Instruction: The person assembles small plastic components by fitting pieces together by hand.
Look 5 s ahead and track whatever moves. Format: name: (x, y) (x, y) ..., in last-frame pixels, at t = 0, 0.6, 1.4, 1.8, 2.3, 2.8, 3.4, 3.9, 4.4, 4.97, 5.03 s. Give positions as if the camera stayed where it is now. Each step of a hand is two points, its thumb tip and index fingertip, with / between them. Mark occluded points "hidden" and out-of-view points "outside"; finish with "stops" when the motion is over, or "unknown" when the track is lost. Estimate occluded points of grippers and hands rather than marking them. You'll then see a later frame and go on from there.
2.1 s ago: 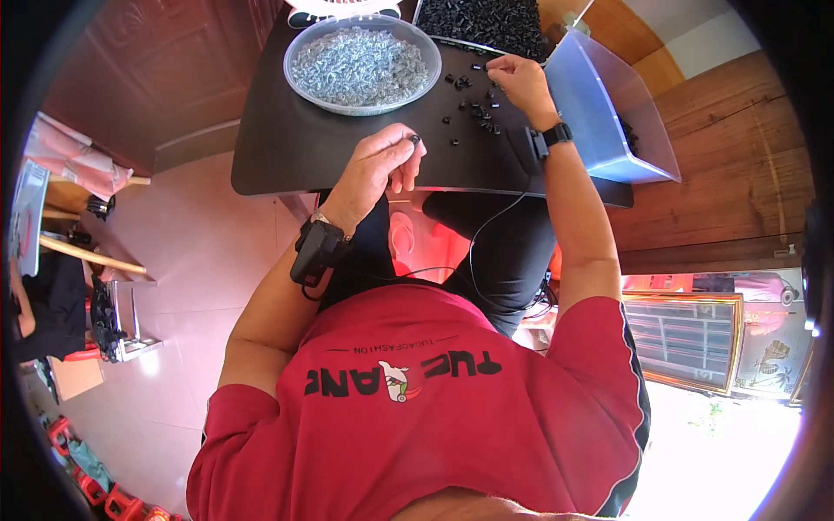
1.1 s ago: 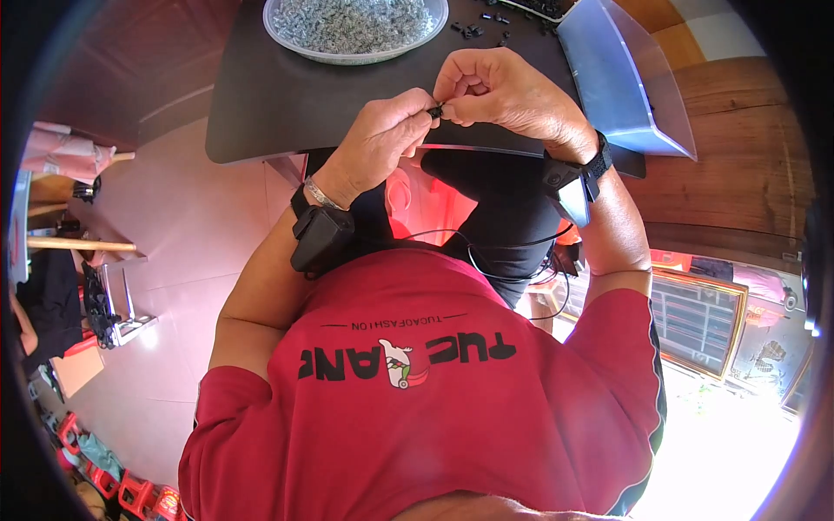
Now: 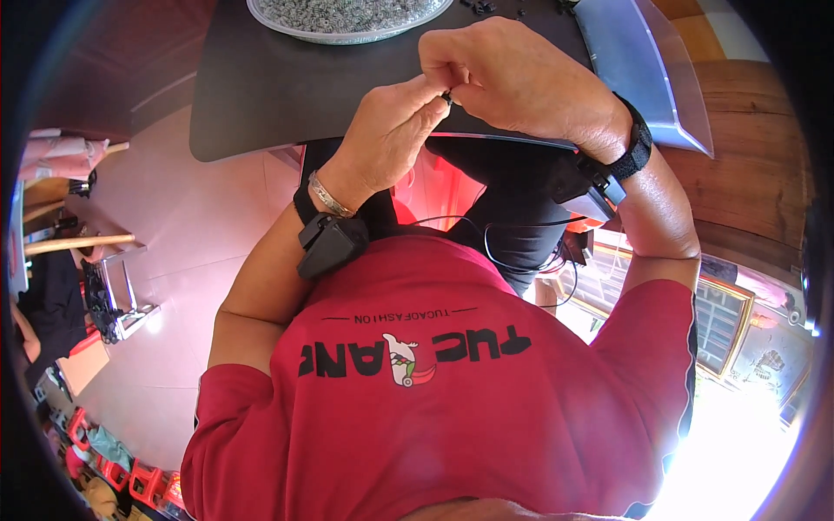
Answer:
left hand: (448, 100)/(455, 88) (426, 66)/(445, 74) (419, 59)/(438, 78) (416, 64)/(432, 86) (421, 76)/(433, 93) (430, 78)/(442, 94) (404, 64)/(422, 79) (392, 64)/(407, 79) (402, 74)/(414, 86) (411, 72)/(422, 85) (410, 72)/(422, 85)
right hand: (460, 84)/(453, 76) (436, 83)/(435, 62) (423, 90)/(427, 59) (527, 35)/(528, 19) (600, 6)/(596, 1) (510, 22)/(513, 19) (423, 82)/(428, 68) (417, 75)/(425, 52) (396, 6)/outside outside outside

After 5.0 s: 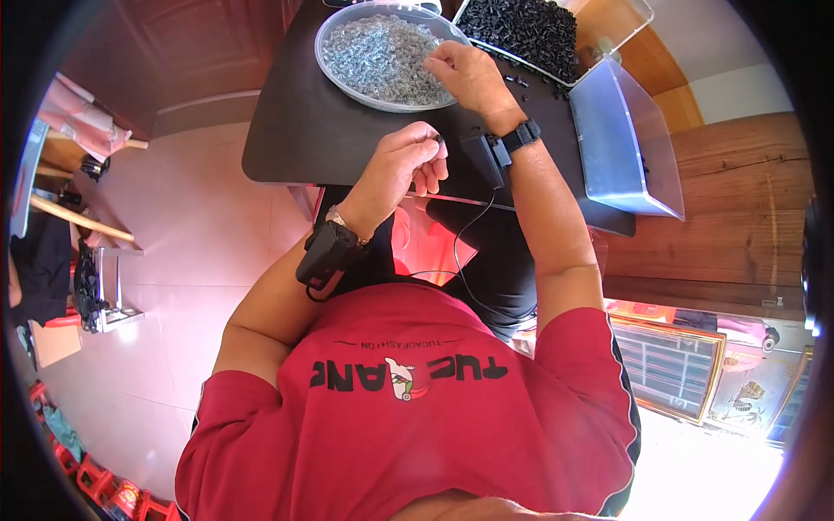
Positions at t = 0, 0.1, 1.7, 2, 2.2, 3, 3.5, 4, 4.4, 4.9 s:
small black plastic housing: (439, 139) (438, 140) (442, 144) (442, 142) (442, 142) (433, 69) (415, 54) (423, 60) (421, 51) (429, 61)
right hand: (428, 65)/(433, 66) (427, 65)/(433, 67) (426, 69)/(425, 57) (421, 64)/(426, 68) (425, 51)/(436, 66) (418, 39)/(414, 60) (418, 47)/(414, 73) (422, 51)/(413, 73) (426, 49)/(417, 66) (424, 46)/(421, 69)

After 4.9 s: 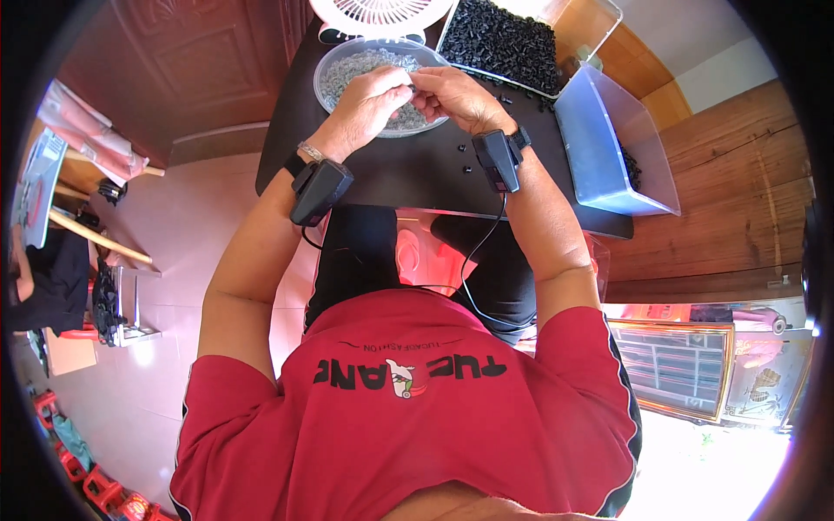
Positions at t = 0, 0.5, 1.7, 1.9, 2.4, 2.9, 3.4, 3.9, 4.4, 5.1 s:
small black plastic housing: (412, 89) (395, 73) (426, 128) (430, 134) (450, 75) (455, 96) (467, 109) (468, 107) (466, 108) (471, 120)
small black plastic cap: hidden hidden hidden hidden hidden (505, 122) (469, 108) (478, 102) (472, 104) (477, 117)
left hand: (408, 89)/(408, 93) (391, 73)/(398, 87) (426, 133)/(430, 145) (429, 132)/(437, 145) (444, 74)/(454, 89) (452, 95)/(458, 108) (459, 107)/(468, 120) (463, 108)/(471, 119) (463, 107)/(467, 122) (469, 122)/(466, 127)
right hand: (407, 75)/(408, 96) (402, 76)/(400, 87) (449, 137)/(443, 124) (448, 161)/(446, 129) (524, 120)/(522, 114) (507, 121)/(510, 120) (475, 101)/(471, 104) (484, 105)/(477, 100) (481, 103)/(474, 95) (483, 119)/(478, 111)

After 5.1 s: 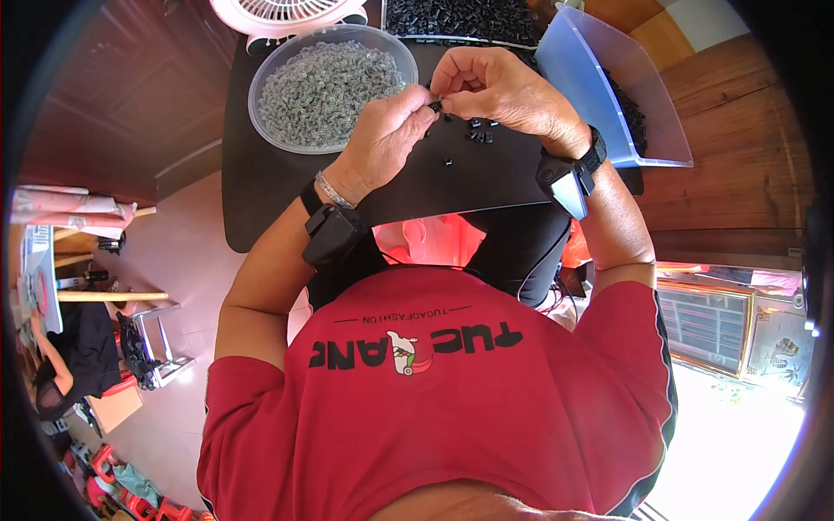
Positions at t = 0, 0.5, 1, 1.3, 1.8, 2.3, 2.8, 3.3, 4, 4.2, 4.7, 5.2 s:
small black plastic housing: (434, 107) (418, 94) hidden hidden hidden hidden hidden hidden hidden hidden hidden hidden
small black plastic cap: (439, 104) (422, 93) hidden hidden hidden hidden hidden hidden hidden hidden hidden hidden
small black plastic housing: hidden hidden hidden hidden hidden hidden (451, 100) (396, 72) (378, 58) (376, 56) (327, 48) (369, 55)
left hand: (432, 110)/(430, 115) (414, 100)/(421, 95) (405, 84)/(422, 94) (398, 86)/(414, 103) (396, 81)/(409, 89) (393, 78)/(405, 89) (396, 81)/(408, 92) (384, 71)/(406, 89) (367, 63)/(393, 82) (379, 65)/(398, 78) (317, 53)/(335, 64) (357, 56)/(369, 65)
right hand: (447, 105)/(439, 96) (427, 103)/(419, 89) (408, 105)/(406, 84) (400, 115)/(398, 89) (591, 35)/(598, 27) (508, 84)/(505, 73) (459, 101)/(455, 95) (411, 81)/(407, 69) (379, 48)/(382, 60) (380, 46)/(382, 59) (374, 101)/(379, 93) (377, 55)/(378, 72)

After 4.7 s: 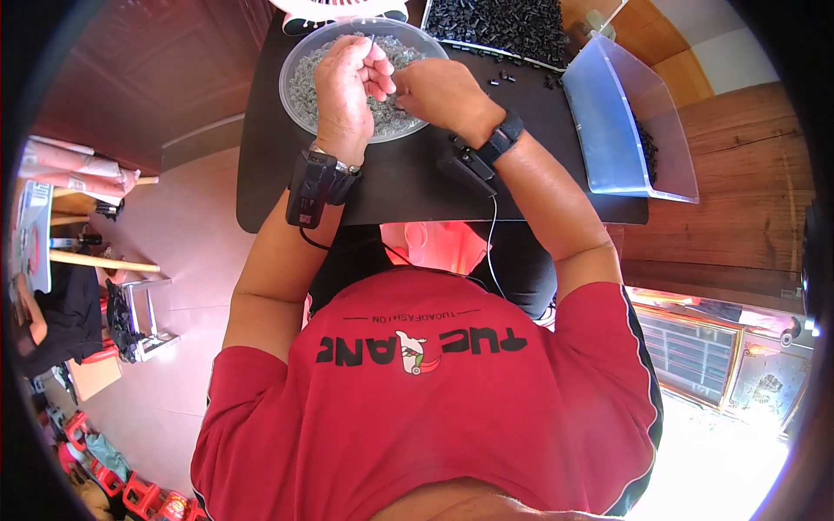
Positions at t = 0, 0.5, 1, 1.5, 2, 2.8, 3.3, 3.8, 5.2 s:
small black plastic housing: (371, 39) (411, 53) (416, 61) (435, 71) (428, 64) (428, 68) (450, 88) stops
small clear plastic insert: hidden (417, 55) (423, 72) (441, 69) hidden hidden hidden hidden hidden
small black plastic cap: (452, 139) (452, 139) (452, 139) (452, 139) (452, 139) (449, 137) (465, 81) (465, 84) (454, 89)
left hand: (361, 42)/(376, 56) (400, 52)/(409, 62) (411, 62)/(416, 85) (427, 71)/(432, 89) (419, 68)/(435, 80) (419, 71)/(430, 86) (442, 91)/(450, 105) stops
right hand: (404, 99)/(409, 93) (418, 55)/(416, 72) (426, 72)/(428, 80) (446, 64)/(447, 77) (435, 75)/(429, 60) (454, 138)/(456, 134) (470, 87)/(467, 81) (473, 85)/(465, 75) (455, 106)/(449, 85)

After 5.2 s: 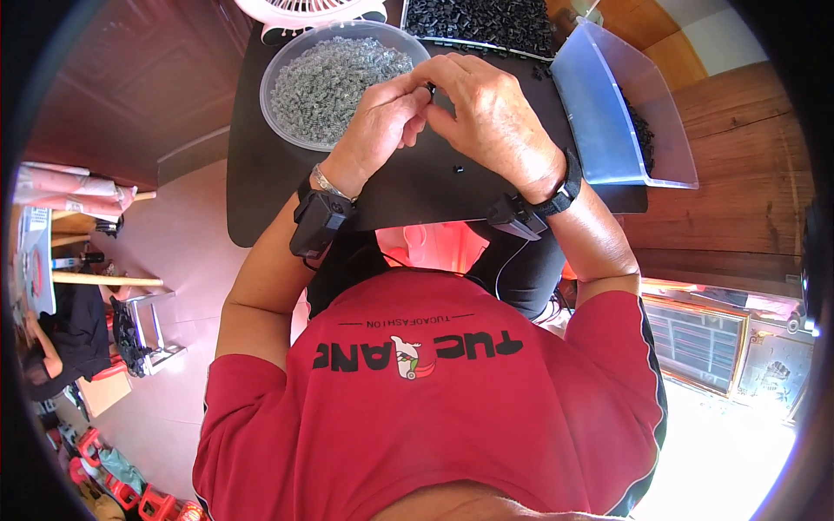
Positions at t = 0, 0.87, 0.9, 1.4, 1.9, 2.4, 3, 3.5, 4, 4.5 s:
small black plastic housing: (429, 89) hidden hidden hidden (432, 92) (429, 105) (430, 93) (439, 102) (444, 105) (449, 114)
small black plastic cap: (433, 89) hidden hidden hidden (437, 92) (432, 104) (435, 92) (444, 101) (451, 103) (455, 112)
left hand: (425, 88)/(437, 102) (418, 96)/(430, 112) (417, 96)/(430, 112) (409, 87)/(424, 115) (423, 97)/(432, 118) (417, 104)/(432, 124) (422, 100)/(434, 118) (429, 98)/(440, 118) (435, 101)/(442, 123) (447, 115)/(444, 123)
right hand: (435, 105)/(427, 84) (426, 110)/(422, 90) (425, 111)/(421, 91) (419, 118)/(420, 102) (436, 106)/(433, 82) (435, 114)/(433, 94) (445, 108)/(441, 86) (458, 105)/(445, 90) (463, 104)/(449, 95) (465, 114)/(456, 105)

